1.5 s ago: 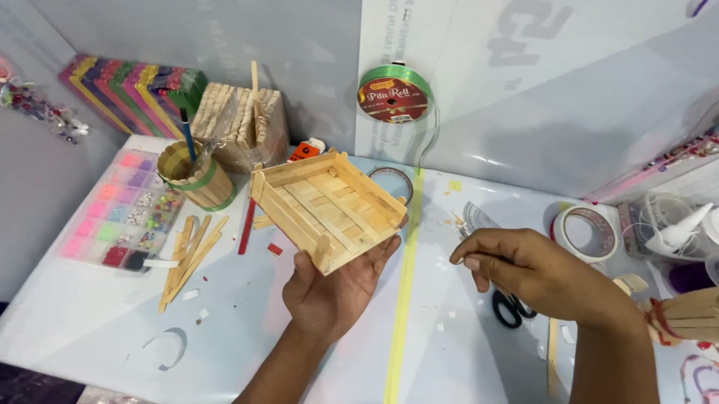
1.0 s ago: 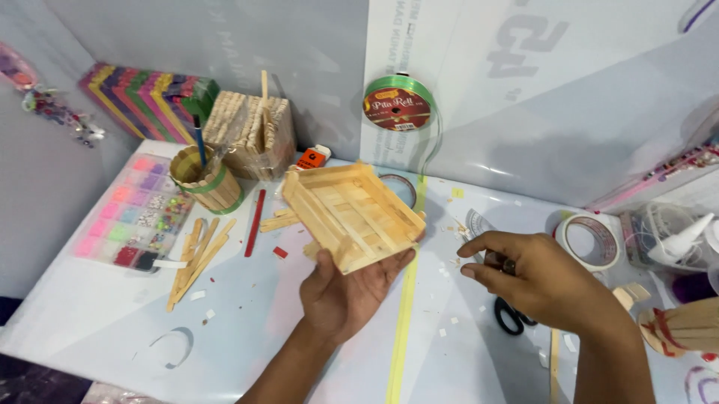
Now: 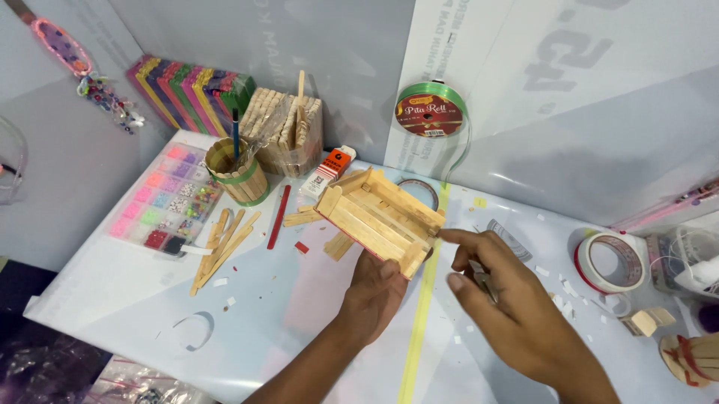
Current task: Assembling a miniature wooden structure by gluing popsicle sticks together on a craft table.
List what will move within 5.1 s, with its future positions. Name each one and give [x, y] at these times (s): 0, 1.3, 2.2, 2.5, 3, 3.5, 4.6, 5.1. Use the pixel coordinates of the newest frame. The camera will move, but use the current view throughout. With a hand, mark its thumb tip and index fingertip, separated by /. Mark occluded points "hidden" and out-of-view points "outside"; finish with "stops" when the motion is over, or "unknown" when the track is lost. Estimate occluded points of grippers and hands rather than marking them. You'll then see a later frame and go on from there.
popsicle stick tray: [380, 221] [352, 229] stops
yellow and clear utility knife: [476, 275] [425, 278] [419, 272] [423, 273] [421, 274] [469, 302] [455, 302] [455, 307]
left hand: [400, 265]/[405, 220] [406, 274]/[367, 220] [405, 268]/[377, 232] [404, 270]/[388, 247] [404, 269]/[382, 233] [392, 275]/[371, 227] [397, 275]/[379, 229] [397, 274]/[380, 230]
right hand: [455, 277]/[437, 237] [429, 286]/[432, 257] [423, 289]/[428, 258] [426, 290]/[431, 258] [424, 289]/[429, 258] [436, 284]/[425, 256] [425, 286]/[415, 267] [425, 284]/[414, 268]

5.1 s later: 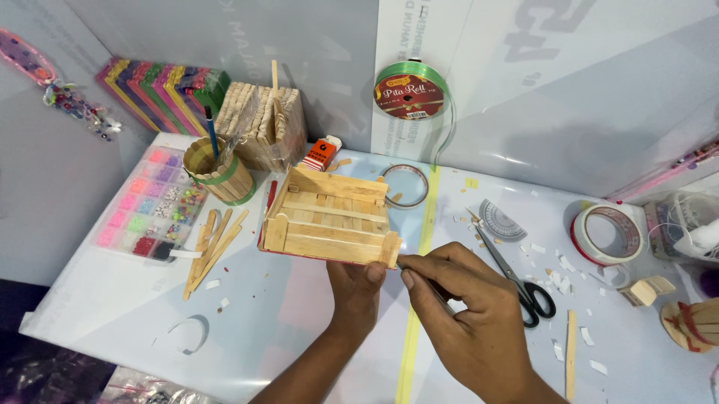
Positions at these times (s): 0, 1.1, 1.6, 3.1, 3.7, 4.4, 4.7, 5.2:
popsicle stick tray: [330, 219] [338, 213] [336, 213] [344, 214] [379, 211] [364, 210] [355, 210] [353, 211]
left hand: [380, 264]/[364, 220] [376, 263]/[363, 207] [378, 263]/[363, 206] [383, 261]/[366, 213] [378, 245]/[423, 215] [379, 249]/[402, 221] [382, 254]/[381, 219] [383, 257]/[377, 210]

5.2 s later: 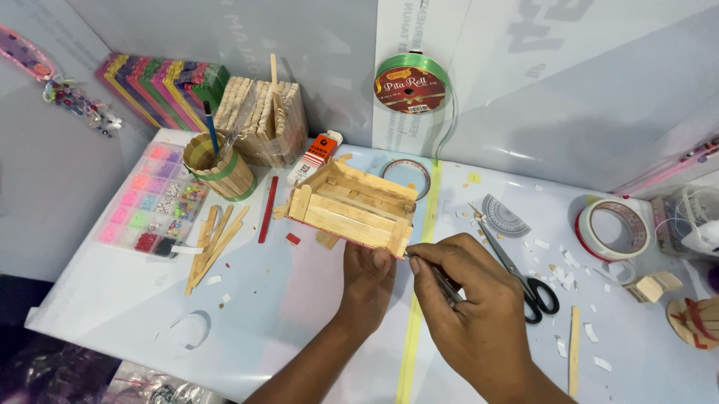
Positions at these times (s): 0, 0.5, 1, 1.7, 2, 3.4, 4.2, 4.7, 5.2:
popsicle stick tray: [354, 206] [371, 207] [384, 207] [382, 206] [379, 206] [391, 208] stops
yellow and clear utility knife: [445, 286] [445, 283] [445, 282] [451, 280] [446, 281] [403, 259] stops
left hand: [383, 253]/[378, 206] [379, 242]/[413, 212] [378, 234]/[419, 213] [374, 232]/[415, 214] [372, 233]/[412, 211] [381, 240]/[426, 221] [381, 242]/[427, 214] stops

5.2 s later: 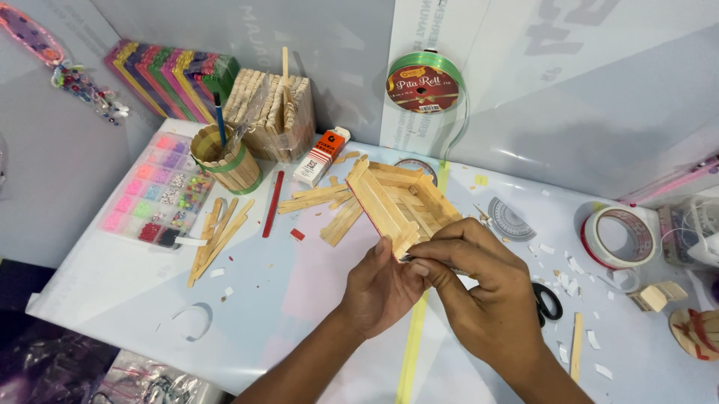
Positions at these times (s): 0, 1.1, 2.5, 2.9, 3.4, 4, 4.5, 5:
popsicle stick tray: [401, 206] [399, 206] [340, 218] [337, 217] [339, 217] [339, 214] [342, 214] [348, 213]
yellow and clear utility knife: [409, 257] [409, 260] [463, 294] [461, 293] [461, 293] [455, 283] [460, 293] [460, 289]
left hand: [388, 238]/[432, 211] [390, 240]/[434, 213] [393, 272]/[353, 208] [391, 269]/[354, 207] [392, 268]/[362, 212] [388, 265]/[360, 206] [392, 266]/[361, 207] [398, 264]/[373, 211]
right hand: [421, 259]/[411, 250] [420, 257]/[411, 252] [423, 279]/[408, 264] [420, 277]/[406, 259] [421, 276]/[406, 260] [420, 277]/[403, 256] [419, 276]/[408, 259] [427, 271]/[415, 257]

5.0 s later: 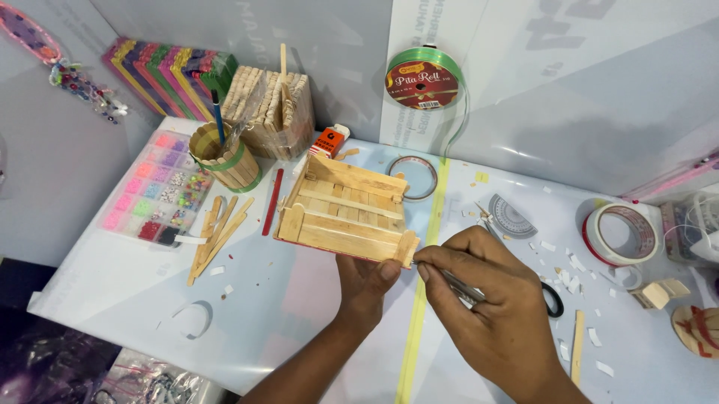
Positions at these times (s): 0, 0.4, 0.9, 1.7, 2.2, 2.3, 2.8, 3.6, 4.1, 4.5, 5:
popsicle stick tray: [347, 211] [370, 205] [386, 207] [359, 196] [307, 178] [286, 177] [281, 176] [319, 184] [328, 195] [341, 189] [369, 222]
yellow and clear utility knife: [461, 287] [463, 283] [462, 282] [471, 323] [474, 339] stops
small popsicle stick panel: [332, 228] [332, 228] [332, 228] [332, 228] hidden hidden hidden hidden [424, 228] [481, 248] [493, 255]
left hand: [397, 262]/[373, 209] [384, 251]/[394, 207] [385, 244]/[422, 212] [335, 240]/[385, 182] [290, 226]/[337, 158] [269, 222]/[319, 152] [248, 223]/[296, 153] [274, 237]/[327, 163] [287, 256]/[336, 166] [301, 240]/[346, 170] [409, 296]/[405, 235]
right hand: [427, 269]/[414, 255] [425, 264]/[411, 250] [425, 261]/[416, 243] [434, 296]/[422, 283] [447, 253]/[442, 251] [459, 224]/[451, 222] [360, 223]/[357, 217] [376, 236]/[370, 213] [447, 197]/[449, 185] [513, 200]/[481, 181] [478, 229]/[470, 219]

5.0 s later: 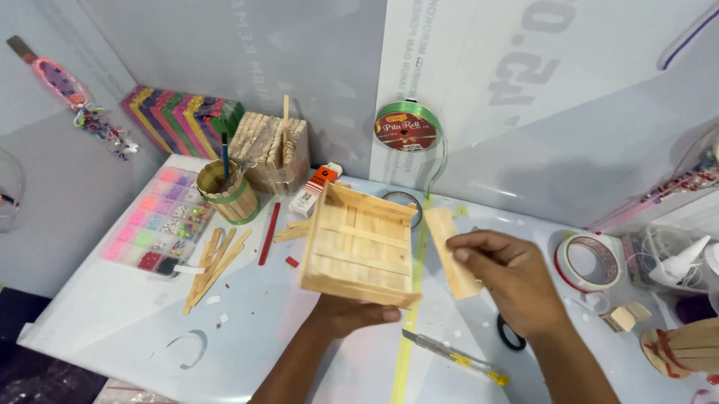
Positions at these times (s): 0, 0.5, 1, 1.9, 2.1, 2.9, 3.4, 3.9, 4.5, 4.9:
popsicle stick tray: [359, 247] [393, 269] [381, 324] [381, 299] [381, 300] stops
small popsicle stick panel: [453, 252] [455, 295] [441, 306] [404, 242] [404, 243] [431, 238] [376, 247] [379, 248] [384, 237] [390, 236]
left hand: [396, 315]/[392, 259] [431, 334]/[433, 283] [315, 275]/[332, 244] [355, 297]/[348, 263] [355, 298]/[349, 264] [361, 304]/[355, 272] stops
right hand: [456, 253]/[449, 243] [433, 265]/[430, 270] [410, 288]/[409, 293] [418, 283]/[415, 268] [418, 288]/[413, 274] [452, 254]/[437, 245] [405, 257]/[397, 249] [400, 257]/[391, 251] [405, 245]/[401, 240] [407, 245]/[404, 241]

